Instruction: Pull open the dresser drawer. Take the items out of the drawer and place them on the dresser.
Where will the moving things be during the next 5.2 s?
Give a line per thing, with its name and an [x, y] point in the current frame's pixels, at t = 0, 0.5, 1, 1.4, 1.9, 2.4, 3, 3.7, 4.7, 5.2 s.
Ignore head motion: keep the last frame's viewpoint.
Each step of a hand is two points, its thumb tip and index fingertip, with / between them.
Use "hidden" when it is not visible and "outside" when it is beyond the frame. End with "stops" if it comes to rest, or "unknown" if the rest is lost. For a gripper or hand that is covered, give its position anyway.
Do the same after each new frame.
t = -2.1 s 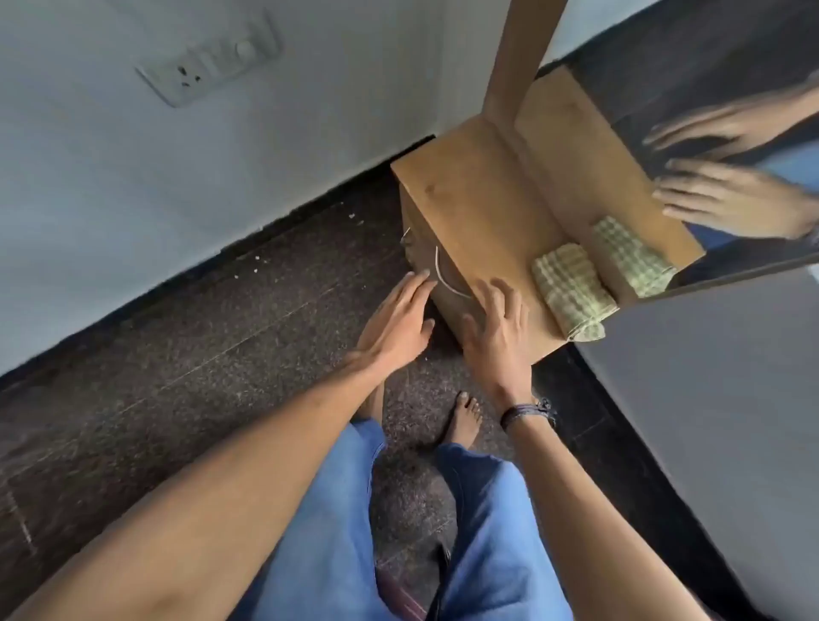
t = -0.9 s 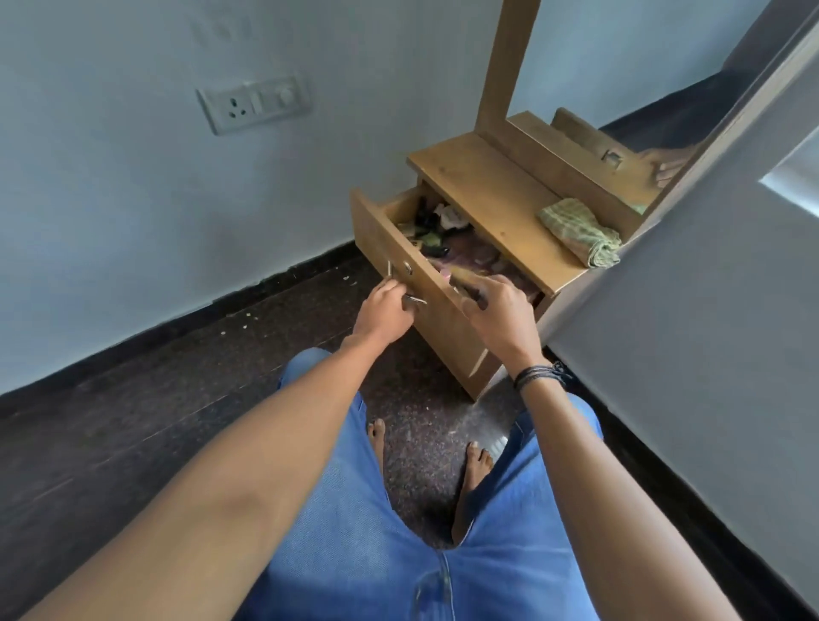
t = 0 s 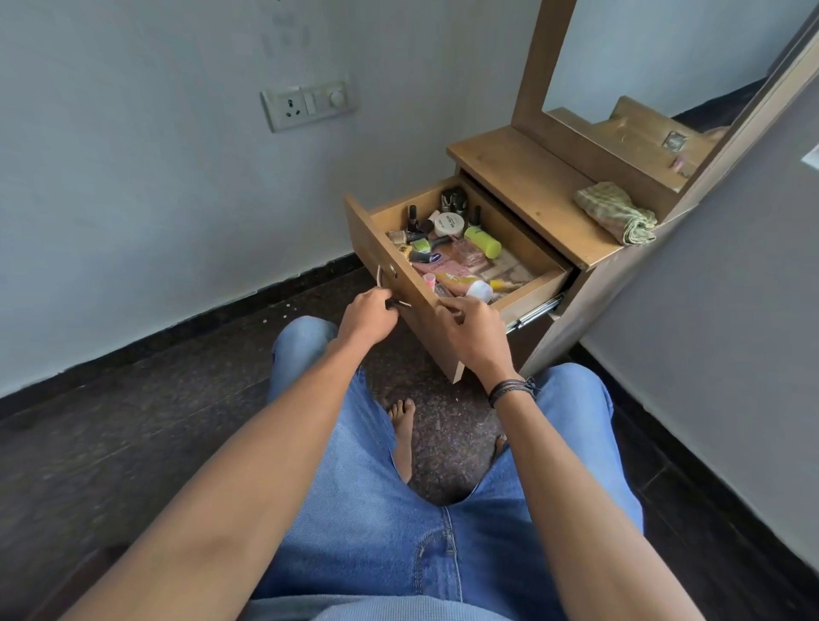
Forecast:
clear plastic case: [505, 269] [505, 269] [505, 269] [505, 269] [505, 269] [505, 269] [505, 269] [499, 259] [496, 248] [444, 210]
yellow-capped lip balm: [504, 286] [504, 286] [504, 286] [502, 285] [499, 284] [500, 285] [498, 282] [499, 277] [513, 258] [502, 277]
left hand: [390, 306]/[397, 298] [401, 266]/[395, 253] [423, 271]/[423, 263] [447, 239]/[448, 223] [485, 271]/[479, 263] [482, 271]/[464, 263] [486, 271]/[470, 253] [482, 267]/[479, 242] [481, 236]/[478, 229] [412, 200]/[414, 193]
right hand: [443, 305]/[437, 301] [440, 305]/[439, 296] [452, 293]/[447, 290] [497, 274]/[489, 273] [512, 279]/[507, 283] [504, 283]/[498, 281] [499, 278]/[498, 274] [499, 276]/[499, 271] [508, 260]/[511, 256] [502, 276]/[502, 273]

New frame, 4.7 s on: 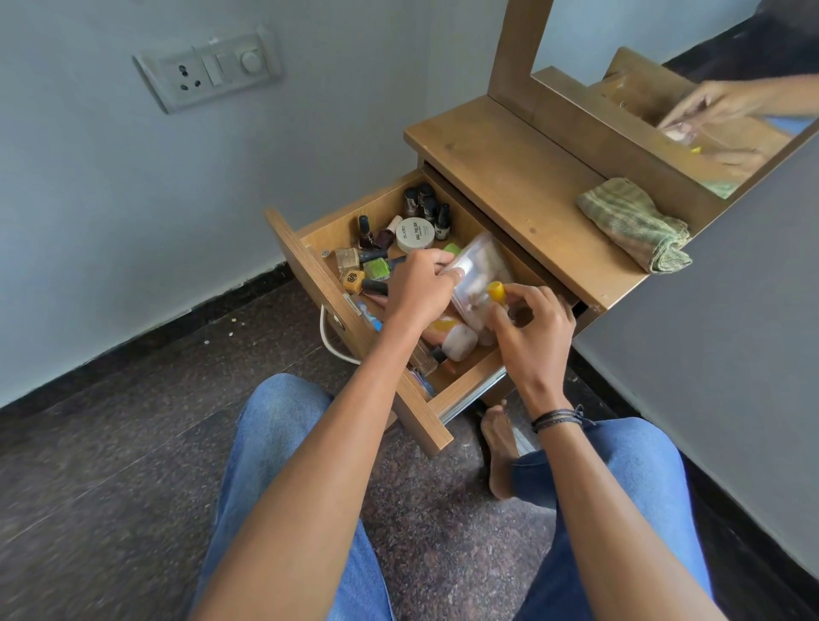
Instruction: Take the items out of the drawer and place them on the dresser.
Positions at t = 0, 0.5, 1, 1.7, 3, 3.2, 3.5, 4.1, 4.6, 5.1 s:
clear plastic case: [477, 275] [404, 229] [430, 228] [448, 214] [501, 132] [498, 130] [494, 130] [492, 126] [503, 128] [503, 128]
pink Vaseline lotion tube: [442, 329] [442, 329] [442, 329] [442, 329] [442, 329] [442, 329] [442, 329] [442, 329] [442, 329] [424, 303]
yellow-capped lip balm: [502, 293] [486, 314] hidden hidden [476, 333] stops
left hand: [457, 267]/[452, 252] [357, 223]/[360, 209] [377, 224]/[382, 208] [392, 208]/[393, 195] [471, 151]/[477, 119] [463, 152]/[467, 116] [417, 186]/[411, 141] [401, 258]/[399, 231] [389, 261]/[399, 231] [396, 257]/[402, 231]
right hand: [494, 299]/[498, 291] [487, 315]/[487, 309] [486, 290]/[496, 270] [450, 264]/[474, 200] [499, 152]/[524, 129] [496, 151]/[524, 127] [495, 152]/[522, 129] [499, 159]/[502, 140] [424, 330]/[429, 300] [426, 339]/[434, 290]

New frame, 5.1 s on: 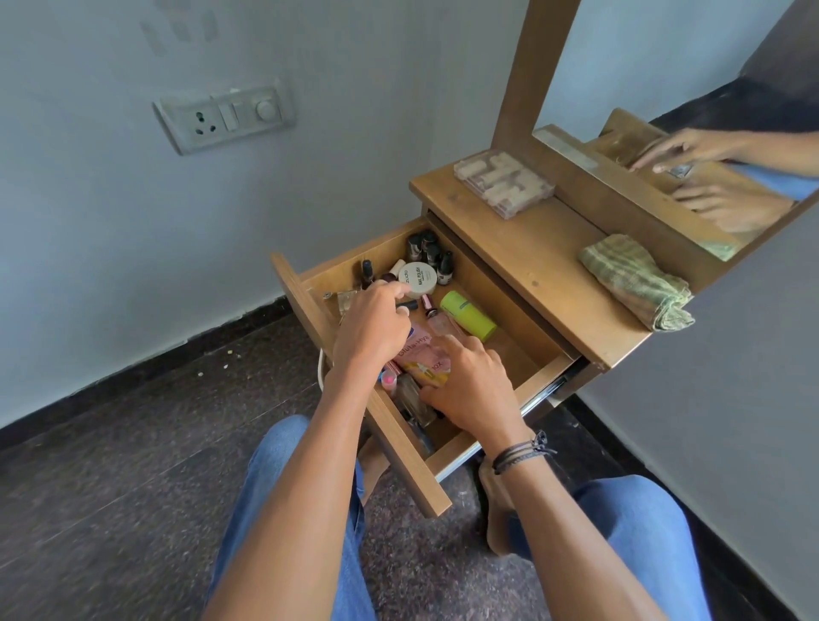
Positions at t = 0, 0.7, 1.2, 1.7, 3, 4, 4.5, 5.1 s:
pink Vaseline lotion tube: [426, 359] [473, 314] [478, 290] [501, 223] [499, 183] [537, 174] [538, 170] [532, 168]
left hand: [398, 304]/[404, 278] [409, 292]/[415, 289] [409, 276]/[405, 261] [445, 267]/[420, 232] [495, 242]/[496, 236] [524, 203]/[536, 173] [522, 199]/[531, 161] [412, 285]/[416, 260]
right hand: [426, 388]/[435, 337] [474, 331]/[492, 304] [493, 331]/[502, 282] [525, 240]/[555, 197] [540, 229]/[549, 200] [546, 227]/[558, 198] [547, 230]/[562, 197] [542, 249]/[535, 221]

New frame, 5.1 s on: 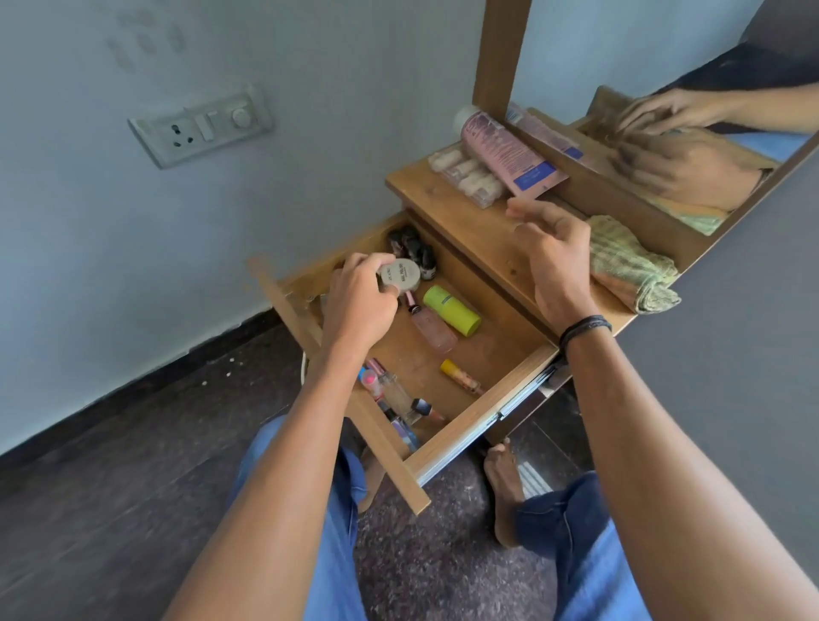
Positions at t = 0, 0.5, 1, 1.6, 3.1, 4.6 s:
round white cream jar: [399, 275] [399, 275] [387, 277] [393, 272] [528, 201] [533, 199]
left hand: [389, 282]/[392, 256] [379, 292]/[372, 262] [370, 296]/[347, 251] [357, 299]/[342, 250] [400, 300]/[392, 267] [395, 336]/[401, 305]
right hand: [518, 236]/[508, 208] [453, 263]/[442, 256] [390, 282]/[390, 269] [383, 291]/[394, 260] [500, 233]/[516, 227] [445, 328]/[441, 310]

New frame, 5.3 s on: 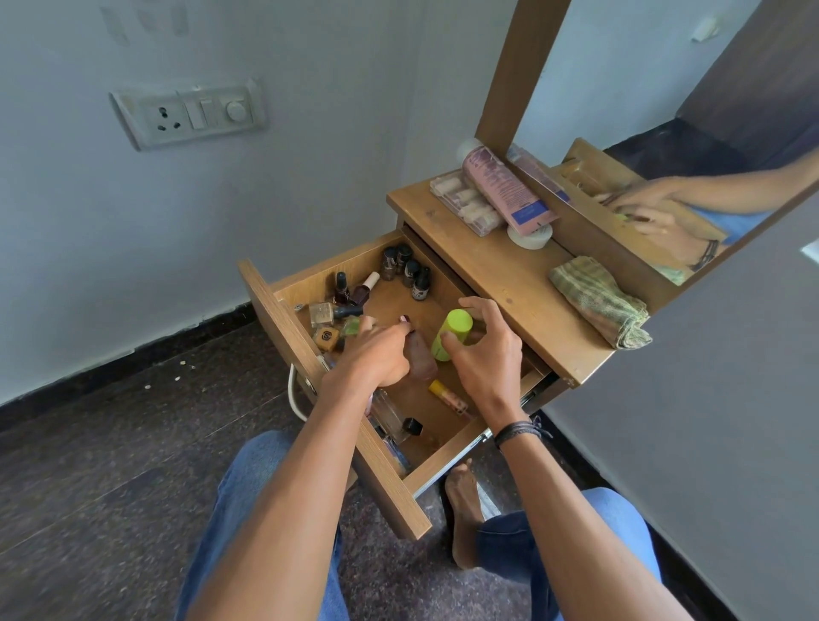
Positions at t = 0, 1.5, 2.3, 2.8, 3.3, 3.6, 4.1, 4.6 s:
lime green bottle: [452, 334] [513, 223] stops
pink perfume bottle: [418, 355] [418, 355] [423, 353] [424, 328] [401, 304] [425, 340] [431, 324] [457, 237]
left hand: [384, 357]/[408, 319] [423, 373]/[413, 325] [404, 352]/[415, 277] [421, 329]/[424, 319] [398, 299]/[399, 288] [429, 338]/[435, 327] [428, 328]/[435, 311] [457, 244]/[447, 232]
right hand: [444, 333]/[458, 303] [505, 235]/[546, 208] [428, 353]/[426, 336] [446, 335]/[446, 309] [431, 333]/[437, 309] [449, 317]/[452, 296] [439, 321]/[471, 287] [472, 321]/[474, 309]

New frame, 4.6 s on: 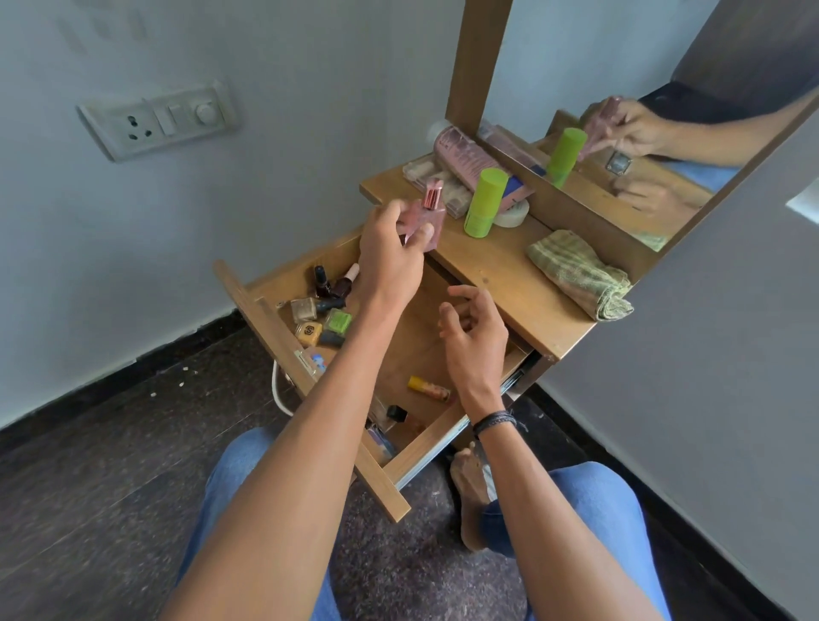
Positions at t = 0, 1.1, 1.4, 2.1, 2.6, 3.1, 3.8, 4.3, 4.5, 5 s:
pink perfume bottle: [425, 220] [405, 167] stops
pair of black-capped nail polish bottles: [396, 266] [396, 266] [396, 266] [384, 259] [382, 265] [410, 237] [425, 186] stops
left hand: [425, 227]/[416, 216] [365, 233]/[343, 202] [355, 284]/[340, 254] [356, 286]/[339, 249] [357, 287]/[340, 248] [360, 290]/[343, 249] [362, 288]/[344, 248] [363, 289]/[344, 249] [363, 287]/[344, 248] [371, 255]/[368, 219]
right hand: [448, 305]/[449, 292] [438, 310]/[435, 303] [421, 315]/[422, 301] [393, 275]/[386, 252] [387, 275]/[381, 262] [406, 231]/[413, 210] [427, 195]/[428, 160] [427, 213]/[437, 156] [427, 235]/[426, 198] [413, 295]/[405, 288]

